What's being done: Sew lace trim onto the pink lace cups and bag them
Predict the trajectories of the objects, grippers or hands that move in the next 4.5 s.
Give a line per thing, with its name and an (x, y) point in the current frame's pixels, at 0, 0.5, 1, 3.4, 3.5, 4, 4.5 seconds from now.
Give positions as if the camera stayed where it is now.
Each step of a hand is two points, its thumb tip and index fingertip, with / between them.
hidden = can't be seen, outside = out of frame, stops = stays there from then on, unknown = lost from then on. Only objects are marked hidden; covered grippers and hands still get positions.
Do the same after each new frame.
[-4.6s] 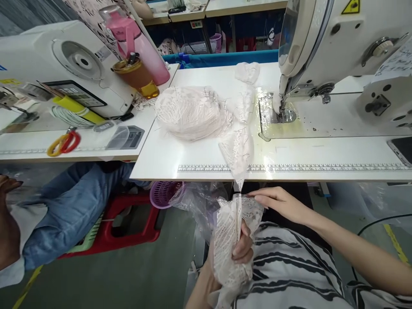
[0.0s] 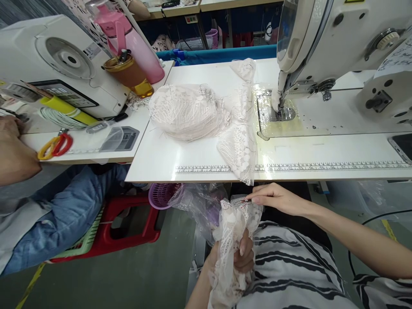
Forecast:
green-handled thread snips: (248, 201) (270, 189) hidden hidden (253, 195) (239, 195) (237, 196)
large bunch of pink lace cups: hidden hidden (221, 235) (237, 251) (238, 254) (237, 256) (234, 256)
chain of sewn pink lace cups: (239, 133) (242, 132) (232, 144) (236, 127) (235, 131) (234, 134) (233, 134)
right hand: (251, 201)/(242, 204) (262, 187)/(247, 177) (226, 273)/(226, 277) (266, 224)/(246, 220) (263, 200)/(249, 198) (242, 195)/(234, 201) (240, 196)/(232, 198)

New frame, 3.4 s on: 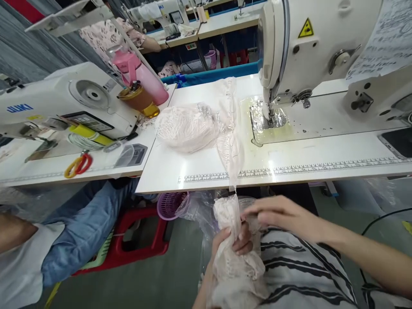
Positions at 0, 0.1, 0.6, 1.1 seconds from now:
green-handled thread snips: hidden (247, 199) (236, 200) (234, 200)
left hand: (231, 232)/(243, 226) (230, 237)/(242, 230) (230, 241)/(242, 235) (229, 241)/(240, 236)
right hand: (256, 223)/(240, 221) (256, 202)/(245, 201) (238, 199)/(232, 205) (236, 200)/(230, 202)

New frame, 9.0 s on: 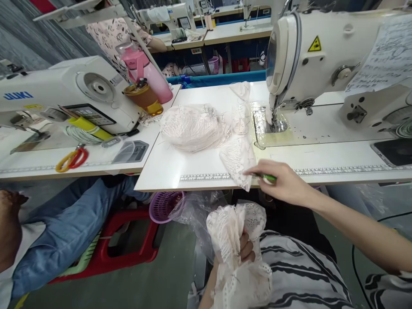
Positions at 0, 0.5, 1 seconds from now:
green-handled thread snips: (264, 177) (261, 192) (257, 211)
large bunch of pink lace cups: (236, 256) (221, 236) (227, 257)
chain of sewn pink lace cups: (239, 142) (246, 153) (244, 141)
left hand: (234, 230)/(244, 233) (223, 207)/(239, 202) (225, 216)/(242, 230)
right hand: (258, 181)/(242, 175) outside (265, 216)/(251, 217)

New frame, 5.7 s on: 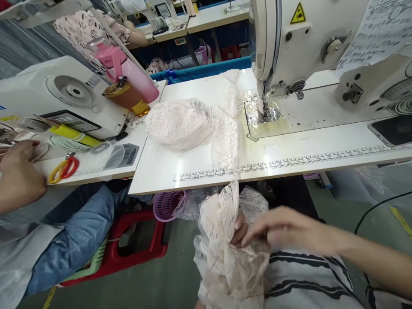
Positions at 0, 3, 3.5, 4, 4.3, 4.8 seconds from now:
green-handled thread snips: hidden (233, 198) (262, 188) (296, 188) (316, 183) (279, 168)
right hand: (264, 238)/(244, 243) (234, 196)/(230, 202) (267, 191)/(254, 187) (304, 197)/(290, 185) (306, 191)/(297, 174) (277, 171)/(260, 169)

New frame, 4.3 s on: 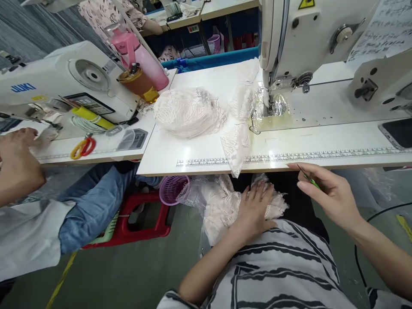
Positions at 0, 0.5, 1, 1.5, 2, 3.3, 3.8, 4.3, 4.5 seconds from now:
green-handled thread snips: (308, 178) (274, 160) (269, 152) (232, 158) hidden (249, 165) (224, 281) (246, 192) (241, 190)
large bunch of pink lace cups: (237, 206) (238, 206) (235, 210) (243, 208) (227, 209) stops
chain of sewn pink lace cups: (238, 127) (238, 127) (238, 127) (238, 121) (238, 126) (236, 128) (229, 130) (234, 134) (233, 133)
small bunch of pink lace cups: hidden hidden hidden hidden hidden (236, 228) (222, 207) (237, 240) (238, 239)
left hand: (276, 226)/(273, 187) (263, 211)/(265, 200) (287, 212)/(291, 196) (263, 208)/(263, 187) (245, 179)/(251, 177) (243, 202)/(248, 205) (231, 179)/(244, 172) (252, 223)/(252, 232) (252, 223)/(252, 228)
right hand: (297, 185)/(291, 167) (270, 163)/(256, 160) (265, 156)/(253, 153) (231, 163)/(229, 166) unknown

